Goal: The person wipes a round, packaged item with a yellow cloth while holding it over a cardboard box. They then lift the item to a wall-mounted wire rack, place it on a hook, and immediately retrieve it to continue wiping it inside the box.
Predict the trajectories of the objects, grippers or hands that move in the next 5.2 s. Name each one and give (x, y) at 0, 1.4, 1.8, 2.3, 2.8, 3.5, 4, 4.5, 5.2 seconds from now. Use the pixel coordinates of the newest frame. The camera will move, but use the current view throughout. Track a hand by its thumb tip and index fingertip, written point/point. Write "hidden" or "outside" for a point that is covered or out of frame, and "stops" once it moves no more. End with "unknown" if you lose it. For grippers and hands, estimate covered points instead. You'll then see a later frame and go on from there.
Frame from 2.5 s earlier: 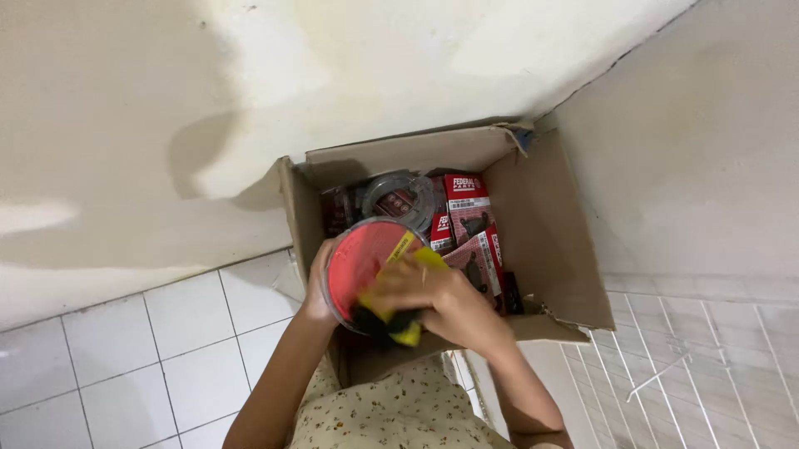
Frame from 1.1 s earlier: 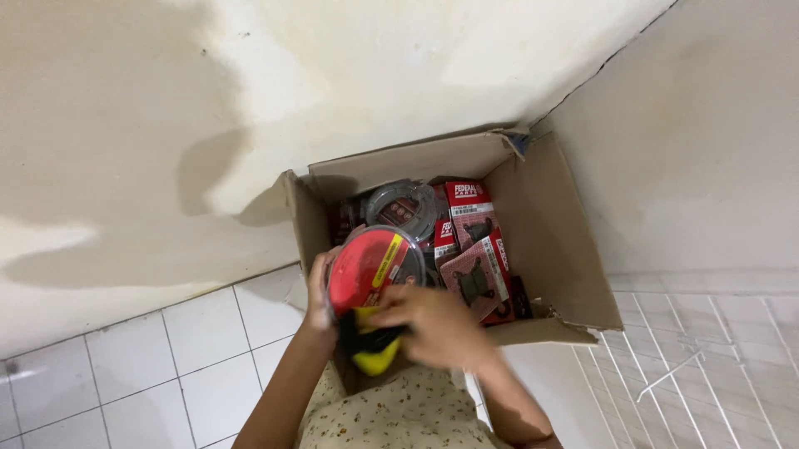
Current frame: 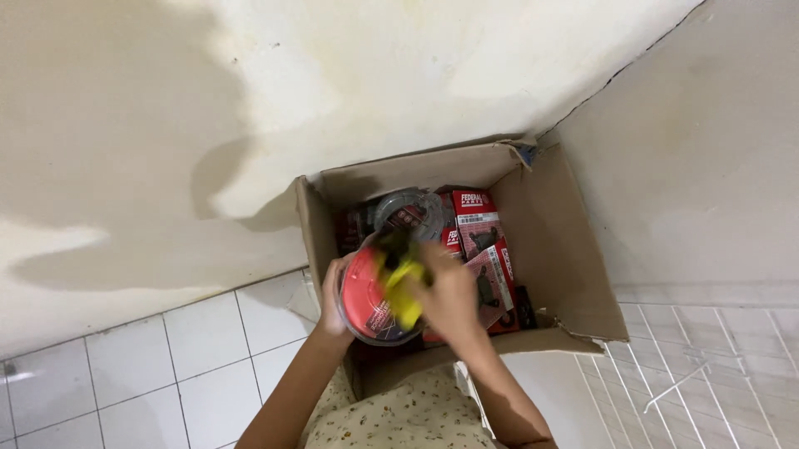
round red and clear brake shoe package: (381, 297) (367, 284) (367, 297) (372, 315) (359, 298) (355, 276) (358, 288) (364, 296) (373, 327)
yellow and black cloth: (399, 277) (387, 276) (403, 263) (408, 273) (424, 282) (341, 361) (411, 266) (414, 263) (407, 299)
left hand: (372, 265)/(373, 258) (320, 262)/(361, 249) (324, 264)/(362, 253) (350, 269)/(367, 270) (308, 274)/(369, 242) (332, 295)/(326, 266) (319, 300)/(348, 222) (316, 280)/(369, 226) (365, 313)/(395, 256)
right hand: (408, 275)/(410, 252) (397, 283)/(399, 236) (413, 277)/(398, 226) (413, 275)/(397, 254) (423, 285)/(420, 278) (343, 356)/(341, 337) (411, 261)/(420, 238) (401, 266)/(388, 253) (387, 306)/(381, 297)

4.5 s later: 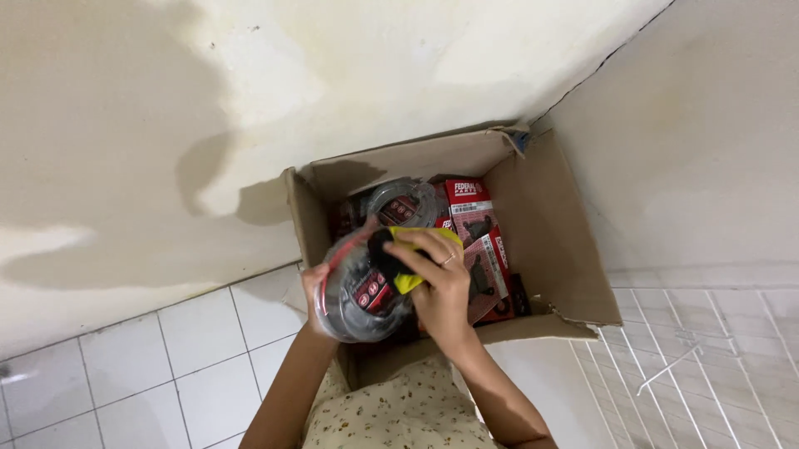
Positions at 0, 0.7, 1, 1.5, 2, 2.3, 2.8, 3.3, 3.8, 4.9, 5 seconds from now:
round red and clear brake shoe package: (362, 289) (372, 320) (362, 301) (318, 279) (354, 277) (368, 302) (375, 296) (369, 306) (359, 285) (347, 270) (347, 276)
yellow and black cloth: (412, 254) (405, 292) (414, 282) (390, 348) (358, 311) (391, 265) (399, 257) (395, 247) (384, 247) (343, 305) (347, 308)
left hand: (313, 274)/(365, 218) (363, 306)/(393, 248) (324, 285)/(366, 229) (332, 319)/(309, 263) (312, 278)/(345, 220) (339, 259)/(376, 228) (381, 310)/(333, 249) (368, 295)/(339, 242) (340, 277)/(328, 239) (345, 294)/(333, 233) (350, 298)/(335, 236)
right hand: (398, 258)/(385, 245) (385, 299)/(379, 290) (423, 290)/(418, 250) (390, 339)/(382, 311) (341, 383)/(324, 342) (370, 310)/(365, 261) (396, 300)/(371, 254) (373, 277)/(357, 246) (407, 250)/(380, 218) (344, 309)/(335, 275) (350, 299)/(337, 263)

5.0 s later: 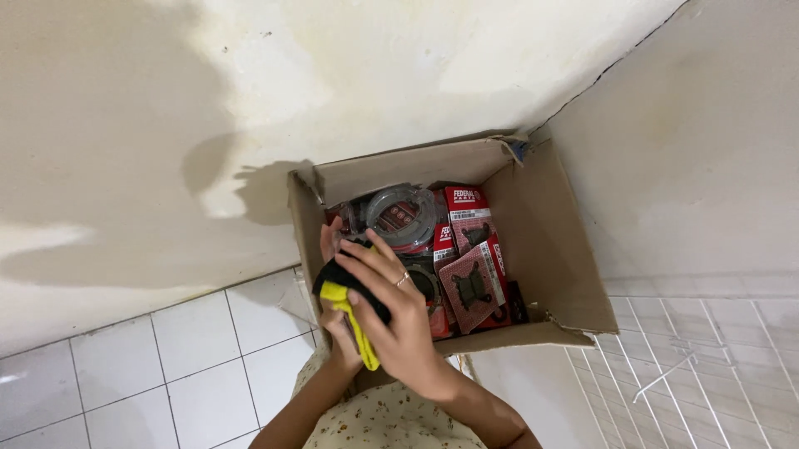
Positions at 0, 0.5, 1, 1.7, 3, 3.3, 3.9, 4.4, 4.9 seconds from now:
round red and clear brake shoe package: (350, 274) (358, 297) (350, 287) (368, 287) (386, 275) (377, 288) (377, 276) (382, 274) (387, 294)
yellow and black cloth: (350, 306) (386, 282) (368, 308) (392, 264) (485, 259) (390, 249) (429, 276) (376, 322) (400, 270)
left hand: (352, 297)/(337, 235) (322, 291)/(343, 226) (325, 269)/(348, 207) (348, 283)/(364, 218) (357, 260)/(359, 226) (336, 254)/(353, 235) (327, 260)/(348, 232) (340, 263)/(354, 240) (348, 258)/(363, 243)
right hand: (353, 297)/(340, 261) (393, 260)/(388, 228) (380, 304)/(367, 249) (403, 253)/(408, 199) (493, 243)/(514, 213) (396, 266)/(382, 229) (445, 300)/(429, 252) (394, 341)/(362, 312) (422, 288)/(401, 251)

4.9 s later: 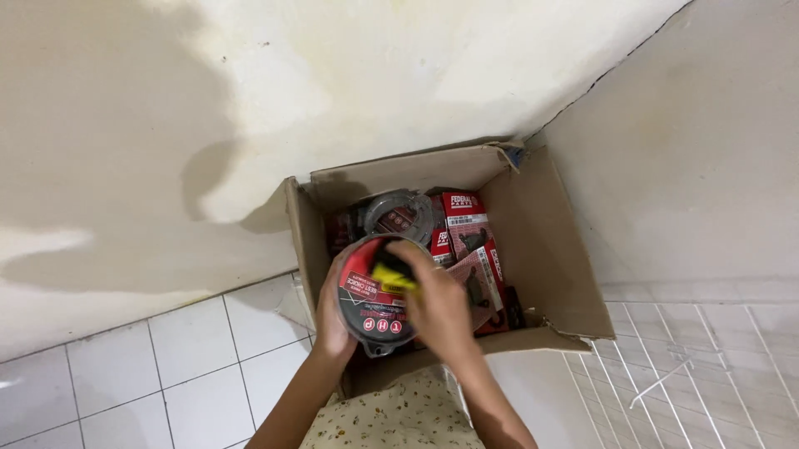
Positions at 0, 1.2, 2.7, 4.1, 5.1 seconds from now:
round red and clear brake shoe package: (381, 293) (365, 277) (378, 293) (383, 292) (375, 300)
yellow and black cloth: (393, 269) (347, 286) (413, 254) (355, 330) (408, 318)
left hand: (342, 258)/(357, 243) (314, 254)/(329, 242) (339, 259)/(355, 244) (340, 265)/(367, 248) (340, 273)/(360, 254)
right hand: (415, 287)/(394, 250) (368, 288)/(328, 250) (415, 274)/(429, 241) (369, 343)/(345, 308) (419, 335)/(410, 311)

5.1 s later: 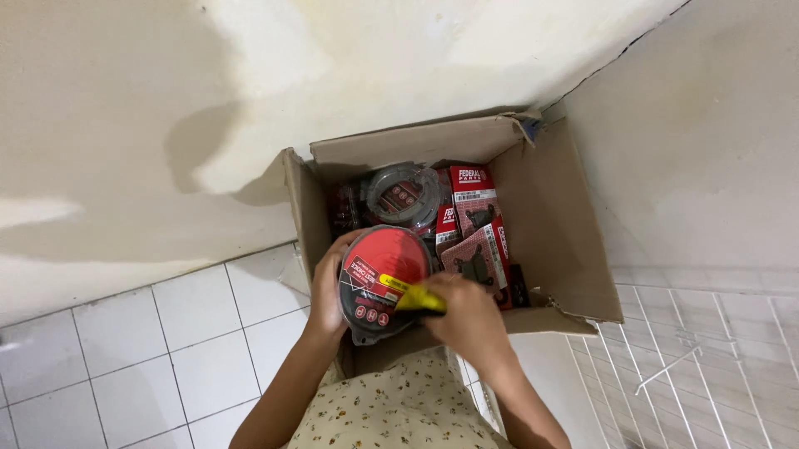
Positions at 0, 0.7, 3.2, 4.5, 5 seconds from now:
round red and clear brake shoe package: (385, 281) (390, 277) outside outside outside
yellow and black cloth: (417, 299) (411, 320) hidden hidden hidden
left hand: (349, 252)/(370, 233) (354, 248)/(372, 229) outside outside outside
right hand: (428, 318)/(419, 293) (419, 335)/(411, 310) outside outside outside

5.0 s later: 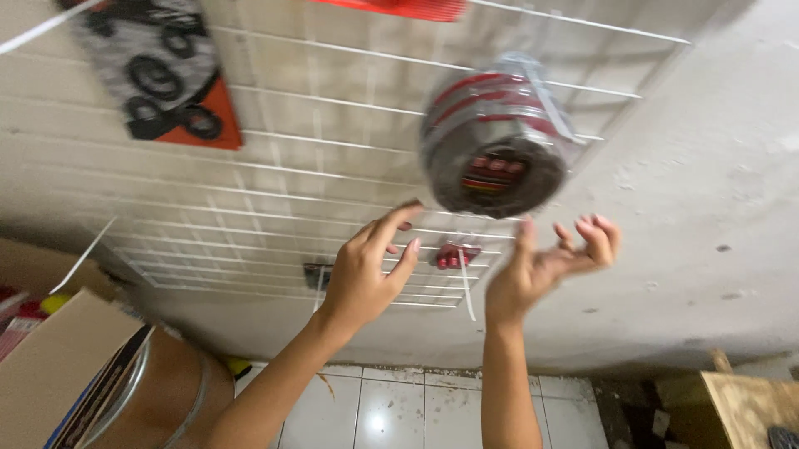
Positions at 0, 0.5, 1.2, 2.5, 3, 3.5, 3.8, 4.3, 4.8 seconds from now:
yellow and black cloth: hidden (36, 318) (36, 318) outside outside outside outside outside outside
left hand: (416, 246)/(419, 208) outside outside outside outside outside outside outside outside
right hand: (526, 212)/(575, 217) (240, 441)/outside outside outside outside outside outside outside outside

